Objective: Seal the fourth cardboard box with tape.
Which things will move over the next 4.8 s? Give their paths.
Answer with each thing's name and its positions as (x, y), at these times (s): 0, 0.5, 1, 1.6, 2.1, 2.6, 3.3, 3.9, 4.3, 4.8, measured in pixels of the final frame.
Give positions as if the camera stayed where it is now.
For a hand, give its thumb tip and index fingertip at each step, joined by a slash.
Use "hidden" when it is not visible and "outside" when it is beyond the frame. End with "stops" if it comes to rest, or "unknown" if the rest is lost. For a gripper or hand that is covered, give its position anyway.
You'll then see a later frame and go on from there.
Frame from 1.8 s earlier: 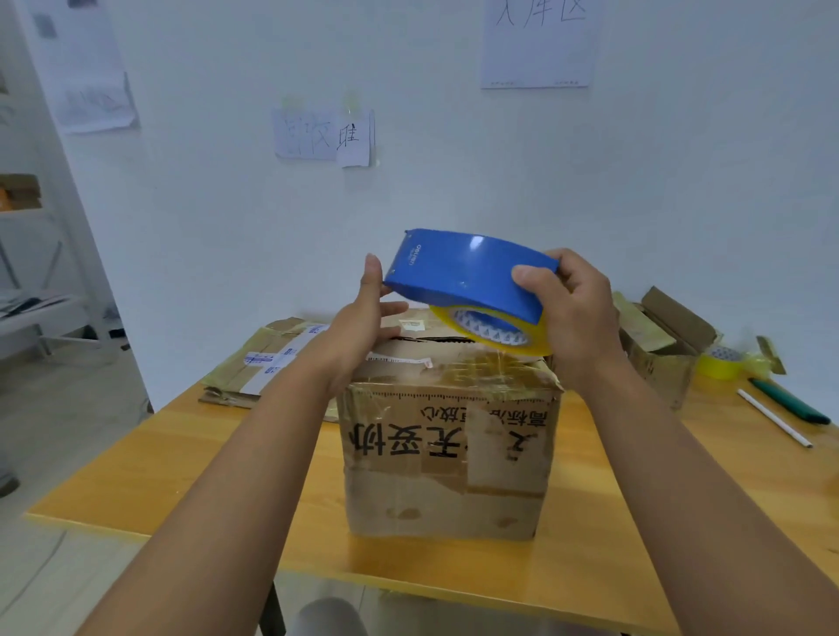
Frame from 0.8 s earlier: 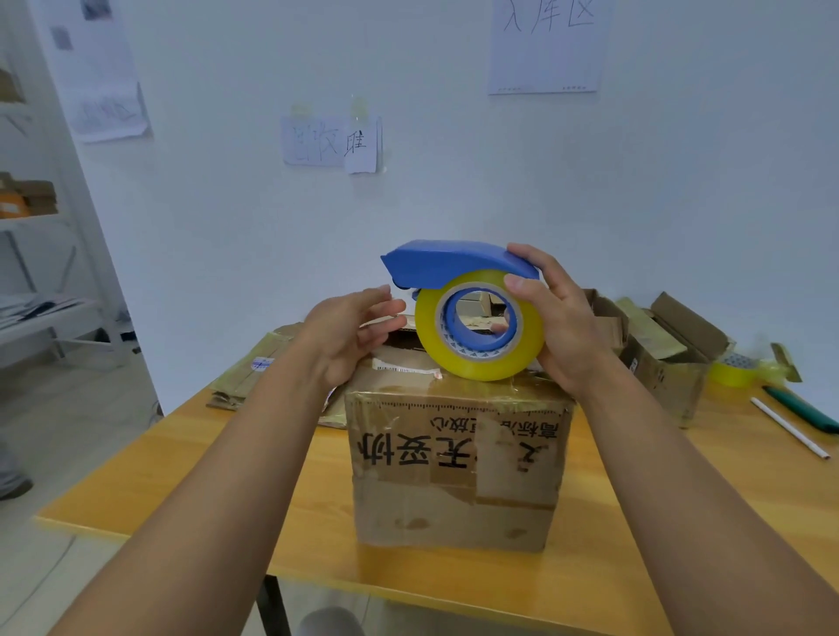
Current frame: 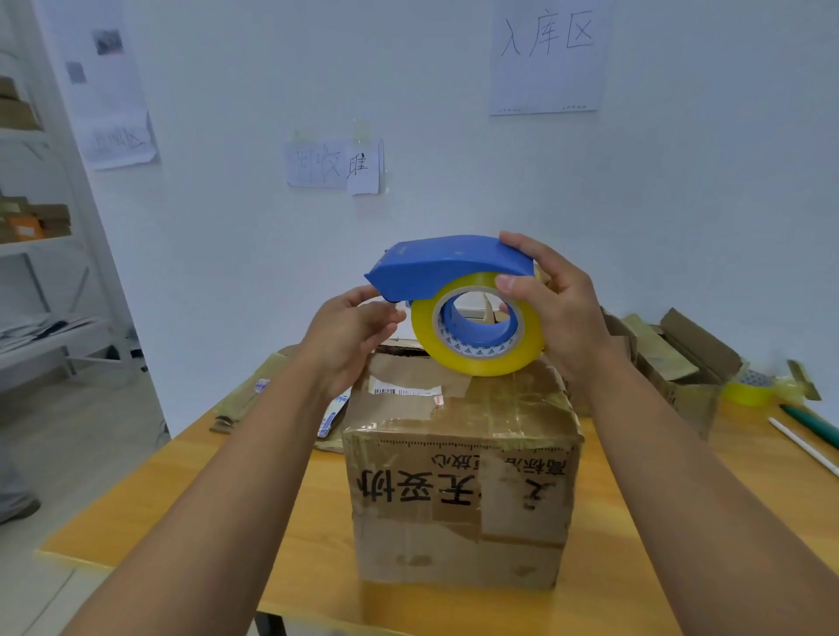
blue tape dispenser with yellow tape roll: (468, 300) (459, 321) (457, 323) (455, 326) (445, 324) (451, 328) (446, 331) (444, 333) stops
left hand: (392, 310)/(394, 288) (376, 329)/(376, 319) (378, 339)/(384, 340) (370, 338)/(375, 330) (346, 330)/(351, 327) (336, 353)/(340, 351) (353, 377)/(354, 377) (350, 360)/(363, 370) (345, 338)/(381, 359) (433, 399)/(401, 367)
right hand: (502, 277)/(498, 236) (486, 301)/(477, 264) (482, 290)/(473, 263) (468, 287)/(464, 269) (468, 289)/(462, 273) (466, 278)/(456, 269) (457, 275)/(444, 269) (459, 279)/(444, 271) (451, 277)/(441, 270) (450, 278)/(442, 271)

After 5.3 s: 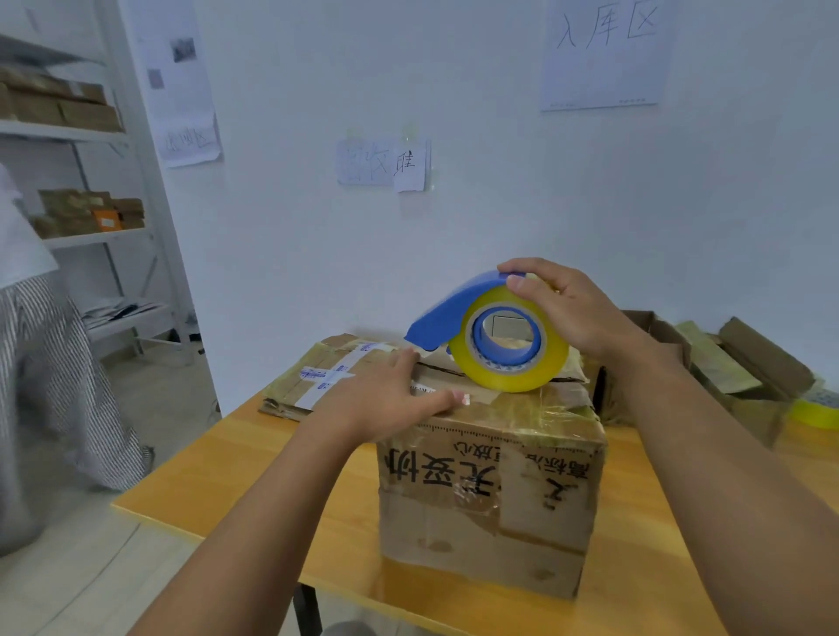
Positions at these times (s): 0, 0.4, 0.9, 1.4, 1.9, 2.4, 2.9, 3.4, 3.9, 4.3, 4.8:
blue tape dispenser with yellow tape roll: (496, 329) (495, 329) (501, 330) (520, 323) (546, 323) (545, 325) (576, 326) (553, 342) (565, 365) (571, 371) (618, 399)
cardboard box with black Chinese print: (489, 466) (489, 462) (490, 462) (476, 455) (472, 458) (477, 460) (477, 463) (461, 459) (469, 448) (475, 450) (481, 449)
left hand: (465, 392)/(431, 363) (481, 437)/(439, 343) (475, 437)/(452, 369) (460, 423)/(447, 363) (463, 435)/(460, 364) (498, 442)/(494, 368) (491, 446)/(490, 373) (463, 450)/(469, 377) (482, 466)/(485, 385) (496, 470)/(482, 388) (513, 481)/(492, 399)
right hand: (508, 276)/(495, 270) (510, 273)/(497, 265) (515, 277)/(502, 269) (536, 271)/(523, 261) (558, 266)/(544, 260) (549, 273)/(542, 263) (586, 265)/(571, 263) (574, 295)/(565, 283) (591, 318)/(580, 308) (587, 336)/(584, 316) (648, 374)/(636, 350)

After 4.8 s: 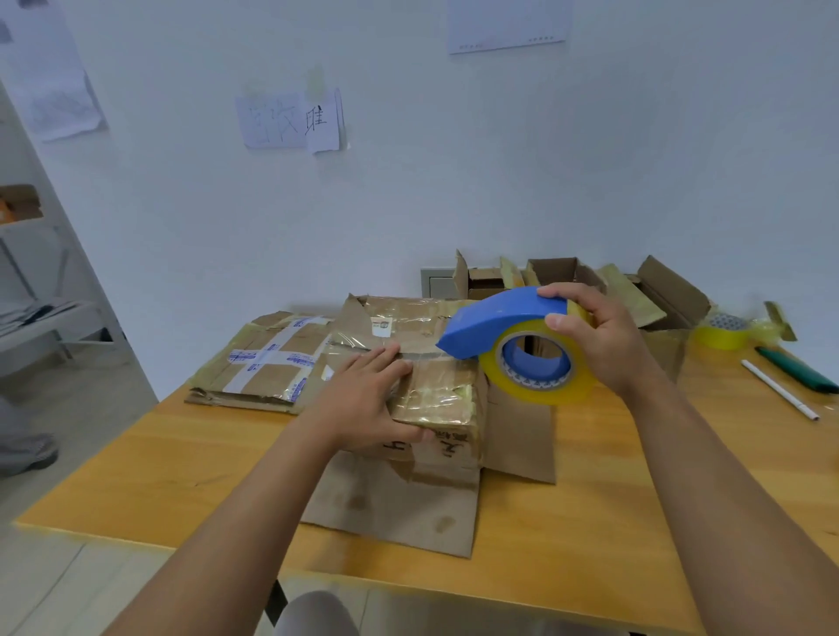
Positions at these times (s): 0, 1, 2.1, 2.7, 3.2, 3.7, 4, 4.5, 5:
blue tape dispenser with yellow tape roll: (523, 344) (523, 367) (559, 404) (566, 426) (541, 413) (558, 415) (559, 363) (488, 332) (501, 326)
cardboard box with black Chinese print: (406, 409) (416, 404) (420, 402) (413, 400) (412, 398) (410, 397) (412, 407) (405, 406) (465, 445)
left hand: (431, 436)/(414, 359) (498, 420)/(465, 376) (451, 416)/(466, 358) (479, 378)/(477, 370) (471, 386)/(488, 376) (450, 386)/(489, 361) (430, 404)/(463, 366) (461, 407)/(435, 355) (479, 469)/(487, 398)
right hand: (549, 316)/(537, 293) (544, 336)/(541, 323) (584, 385)/(575, 363) (563, 407)/(556, 383) (521, 365)/(526, 371) (540, 369)/(548, 372) (569, 316)/(573, 309) (502, 300)/(508, 284) (522, 290)/(526, 272)

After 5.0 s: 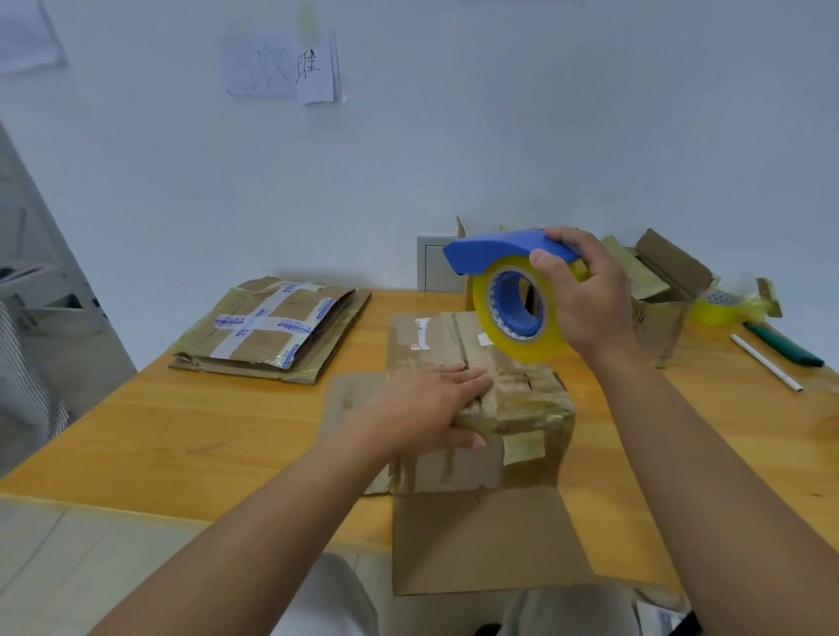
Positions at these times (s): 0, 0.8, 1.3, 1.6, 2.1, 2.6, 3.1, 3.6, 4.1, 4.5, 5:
blue tape dispenser with yellow tape roll: (516, 291) (513, 322) (507, 318) (511, 323) (515, 324) (520, 320) (527, 320) (513, 322) (547, 327) (550, 350) (544, 361)
left hand: (486, 436)/(494, 366) (489, 436)/(470, 363) (491, 418)/(482, 368) (494, 417)/(479, 377) (475, 400)/(484, 371) (473, 416)/(488, 372) (431, 271)/(457, 317) (439, 302)/(443, 310) (379, 338)/(380, 339) (372, 363)/(372, 367) (379, 379)/(372, 384)
right hand: (542, 253)/(545, 235) (537, 294)/(543, 269) (529, 293)/(543, 268) (534, 295)/(542, 272) (542, 295)/(547, 269) (557, 293)/(557, 265) (581, 300)/(568, 273) (552, 292)/(543, 268) (566, 280)/(544, 260) (557, 304)/(531, 283) (545, 305)/(522, 291)

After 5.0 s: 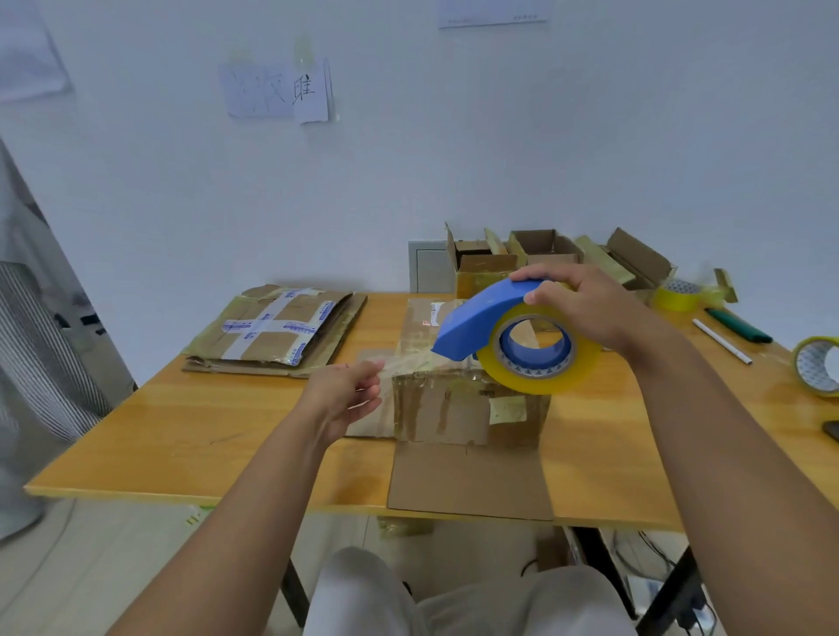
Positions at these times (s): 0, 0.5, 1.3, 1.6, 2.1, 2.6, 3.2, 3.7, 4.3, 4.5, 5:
blue tape dispenser with yellow tape roll: (527, 336) (528, 337) (528, 339) (527, 336) (508, 331) (554, 335) (550, 335) (600, 361) (608, 370) (643, 388) (636, 397)
cardboard box with black Chinese print: (471, 384) (471, 384) (471, 384) (471, 388) (460, 380) (461, 378) (462, 378) (465, 375) (461, 369) stops
left hand: (386, 363)/(379, 369) (394, 372)/(387, 389) (365, 339)/(405, 350) (431, 394)/(416, 356) (417, 385)/(412, 354) (426, 382)/(419, 348) (450, 382)/(447, 364) (475, 388)/(474, 348) (505, 387)/(494, 358) (507, 387)/(503, 358) (532, 388)/(522, 367)
right hand: (526, 290)/(506, 279) (531, 291)/(509, 277) (535, 290)/(509, 277) (530, 291)/(511, 278) (507, 290)/(492, 275) (554, 291)/(540, 280) (542, 297)/(529, 282) (602, 328)/(588, 311) (624, 343)/(604, 321) (666, 366)/(643, 340) (659, 375)/(638, 350)

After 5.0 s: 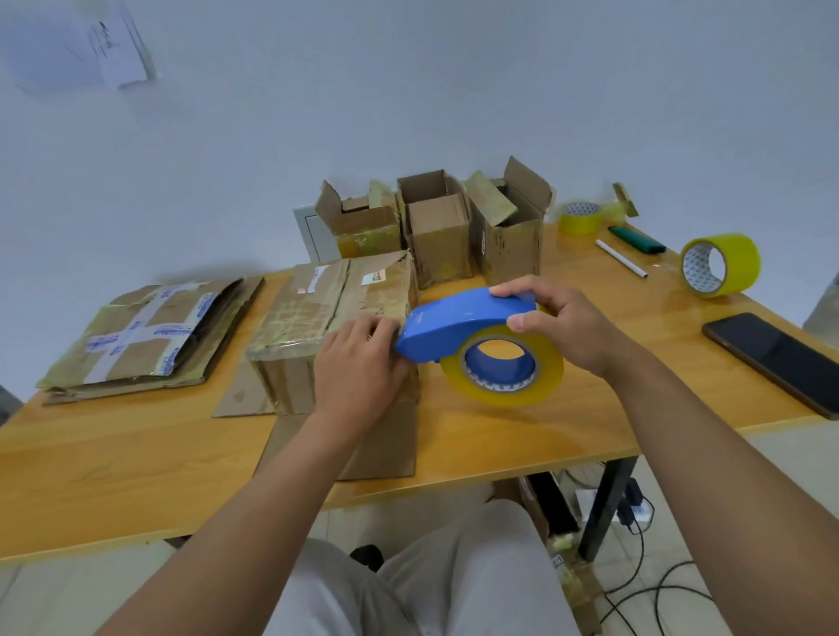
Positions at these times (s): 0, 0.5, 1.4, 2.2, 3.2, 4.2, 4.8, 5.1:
blue tape dispenser with yellow tape roll: (489, 346) (519, 346) (516, 356) (478, 334) (482, 334) (481, 332) (478, 333) (446, 262)
left hand: (404, 352)/(393, 332) (413, 350)/(391, 327) (409, 322)/(395, 339) (413, 343)/(394, 322) (398, 326)/(397, 325) (398, 344)/(387, 323) (378, 324)/(375, 313) (376, 335)/(378, 314)
right hand: (507, 319)/(487, 295) (542, 324)/(518, 297) (483, 313)/(474, 312) (474, 322)/(497, 295) (483, 335)/(504, 308) (484, 339)/(507, 308) (480, 335)/(520, 295) (451, 263)/(503, 228)

